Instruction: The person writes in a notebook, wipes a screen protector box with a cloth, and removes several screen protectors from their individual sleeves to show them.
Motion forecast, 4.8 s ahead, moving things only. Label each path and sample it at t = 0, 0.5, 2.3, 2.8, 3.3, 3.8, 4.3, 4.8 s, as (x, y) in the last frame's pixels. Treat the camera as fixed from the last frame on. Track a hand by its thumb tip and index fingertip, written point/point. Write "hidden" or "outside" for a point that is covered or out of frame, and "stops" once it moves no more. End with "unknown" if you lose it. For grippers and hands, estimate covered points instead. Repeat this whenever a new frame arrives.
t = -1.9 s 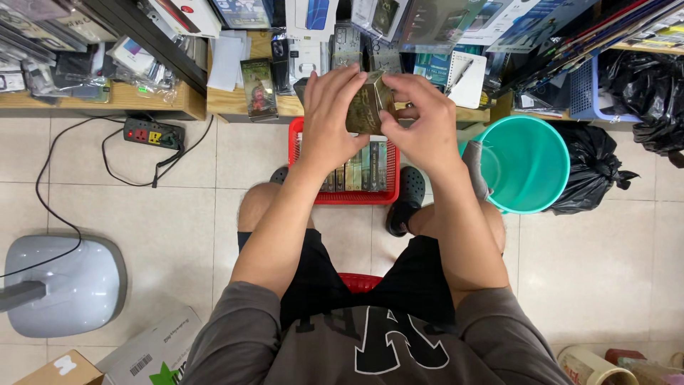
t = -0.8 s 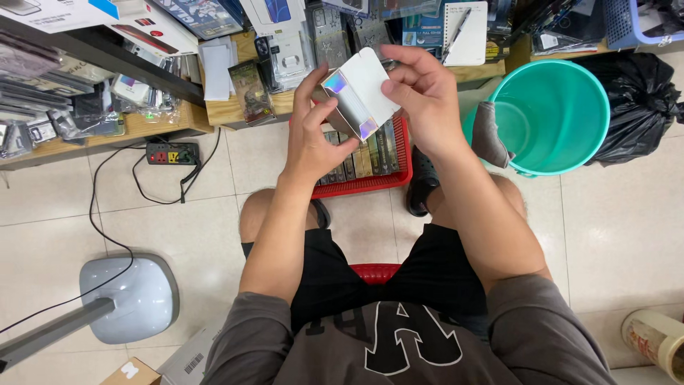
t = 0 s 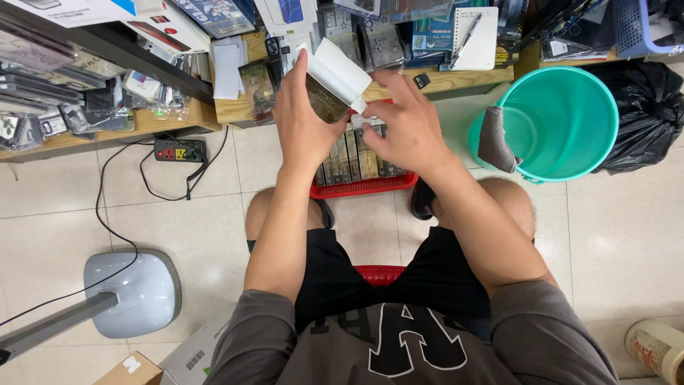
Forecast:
green and gold screen protector box: (329, 88) (293, 98) (354, 149) (369, 162) stops
stack of white sleeved screen protectors: hidden hidden (450, 71) (380, 126) (334, 79) (324, 83) (325, 82) (330, 82)
white paper sleeve: hidden hidden hidden hidden hidden (343, 75) (358, 75) (367, 70)
left hand: (347, 113)/(301, 54) (306, 116)/(351, 63) (361, 135)/(321, 142) (346, 103)/(408, 133) (342, 100)/(353, 81) (325, 97)/(313, 74) (335, 94)/(320, 72) (327, 95)/(320, 76)
right hand: (367, 125)/(369, 116) (357, 93)/(348, 72) (479, 42)/(465, 35) (403, 120)/(398, 100) (362, 85)/(359, 80) (363, 100)/(368, 105) (354, 104)/(359, 101) (362, 101)/(364, 97)

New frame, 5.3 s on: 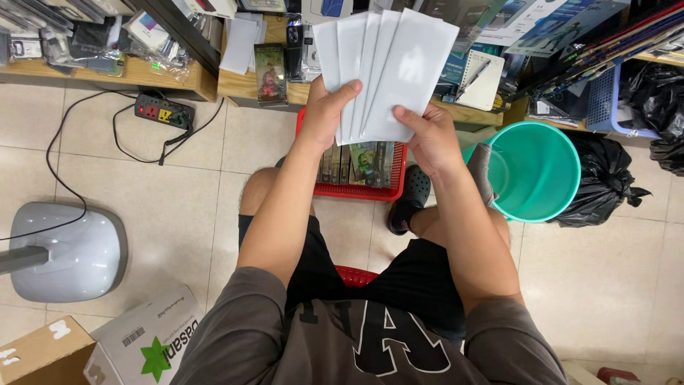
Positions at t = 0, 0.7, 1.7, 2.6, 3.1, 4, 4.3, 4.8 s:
stack of white sleeved screen protectors: (374, 77) (360, 99) (352, 72) (389, 173) (388, 171) (387, 173) (386, 179) (383, 191)
white paper sleeve: (409, 77) (374, 97) (396, 78) (448, 112) (447, 115) (437, 122) (436, 124) (436, 142)
black glass screen protector with gorilla logo: hidden hidden hidden hidden hidden (472, 64) (471, 67) (476, 90)
left hand: (358, 85)/(357, 66) (342, 80)/(357, 68) (347, 83)/(357, 58) (406, 178)/(404, 153) (408, 175)/(406, 154) (404, 169)/(401, 155) (404, 159)/(398, 162) (404, 176)/(401, 173)
right hand: (398, 111)/(395, 99) (375, 122)/(367, 118) (396, 103)/(388, 100) (471, 82)/(465, 84) (476, 91)/(461, 40) (449, 113)/(419, 87) (510, 88)/(433, 65) (522, 74)/(475, 49)

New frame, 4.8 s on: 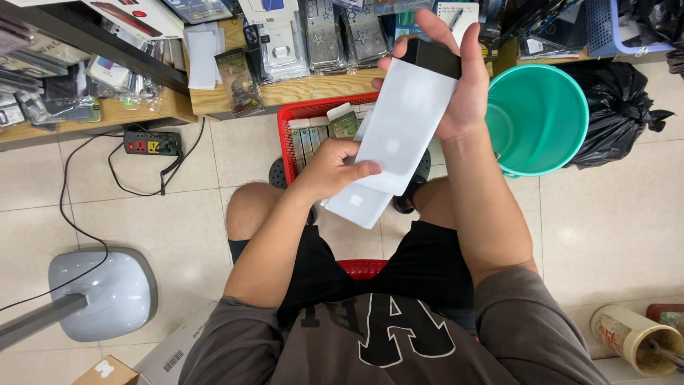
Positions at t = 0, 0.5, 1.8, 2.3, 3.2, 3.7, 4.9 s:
stack of white sleeved screen protectors: (363, 187) (363, 195) (386, 175) (388, 176) (335, 145) (298, 125) (332, 139)
white paper sleeve: (403, 126) (396, 162) (383, 155) (382, 156) (333, 121) (292, 107) (332, 117)
black glass screen protector with gorilla logo: (430, 62) (426, 95) (385, 136) (383, 145) (333, 110) (286, 92) (337, 108)
left hand: (380, 168)/(379, 163) (380, 175)/(382, 176) (353, 134)/(387, 143) (355, 134)/(383, 144) (301, 103)/(330, 112) (247, 86)/(281, 87) (305, 102)/(317, 126)
right hand: (475, 33)/(418, 17) (474, 22)/(418, 27) (418, 51)/(367, 75) (407, 62)/(354, 92) (355, 131)/(328, 88) (326, 177)/(302, 130) (326, 155)/(307, 98)

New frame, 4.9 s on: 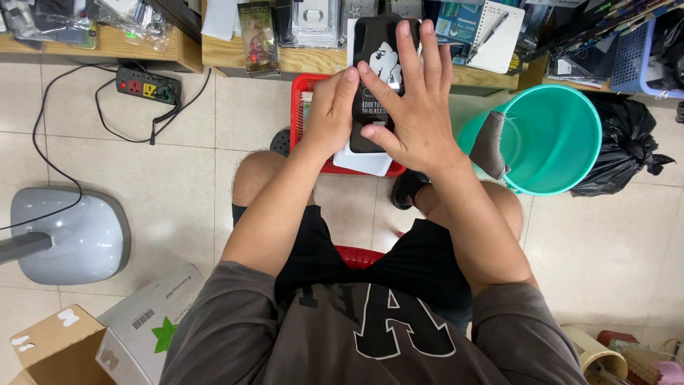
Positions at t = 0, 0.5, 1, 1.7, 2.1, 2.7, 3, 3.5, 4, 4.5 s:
stack of white sleeved screen protectors: (369, 118) (357, 95) (354, 90) (356, 93) (380, 120) (380, 118) (376, 113) (373, 126) (362, 99) (348, 91)
white paper sleeve: (374, 94) (356, 78) (352, 72) (351, 71) (390, 104) (386, 102) (380, 94) (374, 109) (358, 82) (339, 73)
black glass screen protector with gorilla logo: (383, 86) (356, 68) (355, 65) (352, 65) (400, 103) (397, 102) (389, 92) (377, 103) (362, 79) (339, 67)
left hand: (352, 71)/(355, 101) (320, 49)/(347, 67) (322, 56)/(340, 82) (313, 58)/(321, 90) (374, 90)/(365, 115) (370, 88)/(370, 111) (360, 75)/(369, 102) (348, 79)/(354, 76) (329, 58)/(337, 78) (301, 56)/(313, 91)
right hand: (365, 134)/(357, 67) (348, 170)/(330, 114) (351, 140)/(348, 73) (376, 154)/(347, 96) (416, 112)/(404, 40) (404, 100)/(399, 34) (399, 95)/(407, 26) (360, 150)/(343, 104) (356, 155)/(332, 124) (363, 124)/(360, 65)

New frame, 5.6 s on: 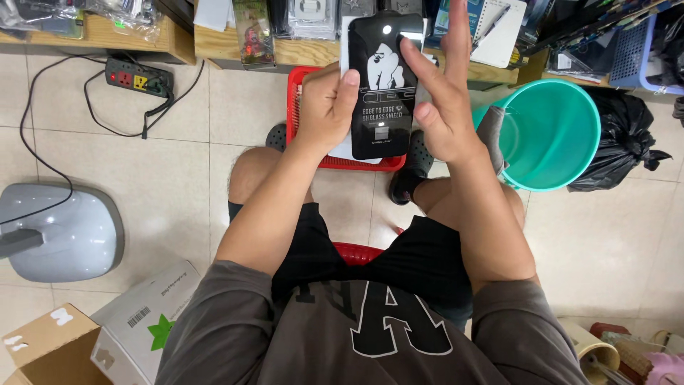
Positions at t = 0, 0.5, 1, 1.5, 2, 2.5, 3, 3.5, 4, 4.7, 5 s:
stack of white sleeved screen protectors: (358, 102) (367, 96) (365, 89) (364, 98) (369, 99) (369, 96) (368, 96) stops
white paper sleeve: (369, 86) (371, 79) (366, 66) (354, 61) (363, 61) (363, 60) (360, 60) (362, 64) stops
black glass screen protector with gorilla logo: (385, 88) (383, 78) (394, 51) (486, 51) (492, 60) (482, 53) (480, 51) (482, 55) (469, 64) (440, 80) (456, 75)
left hand: (354, 75)/(337, 105) (356, 64)/(344, 98) (356, 62)/(347, 96) (323, 48)/(332, 50) (331, 47)/(348, 48) (331, 48)/(347, 45) (330, 48)/(344, 51) (336, 50)/(349, 48) (336, 51)/(351, 50) (340, 48)/(355, 60) (340, 50)/(348, 64)
right hand: (419, 108)/(401, 47) (375, 105)/(437, 30) (376, 103)/(434, 31) (524, 79)/(479, 21) (540, 76)/(478, 44) (532, 68)/(473, 23) (529, 67)/(468, 22) (538, 70)/(467, 33) (517, 64)/(465, 16) (485, 94)/(399, 55) (498, 81)/(420, 47)

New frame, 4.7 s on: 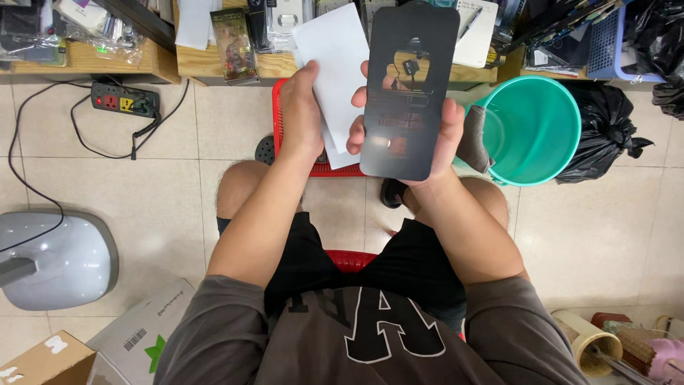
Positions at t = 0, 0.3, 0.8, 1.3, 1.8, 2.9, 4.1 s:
stack of white sleeved screen protectors: (339, 105) (342, 105) (342, 106) (339, 107) (341, 107) (344, 111) (363, 149)
white paper sleeve: (338, 77) (338, 78) (340, 79) (339, 79) (341, 79) (345, 79) (368, 134)
black glass screen protector with gorilla logo: (407, 92) (424, 86) (415, 90) (408, 101) (413, 93) (386, 61) (377, 131)
left hand: (312, 65)/(329, 76) (313, 66)/(322, 80) (315, 66)/(328, 75) (316, 66)/(331, 73) (317, 66)/(331, 75) (325, 69)/(340, 87) (364, 97)/(373, 101)
right hand: (449, 104)/(367, 69) (464, 89)/(387, 61) (459, 88)/(401, 67) (457, 92)/(402, 60) (459, 83)/(406, 64) (360, 103)/(427, 36) (414, 74)/(383, 35)

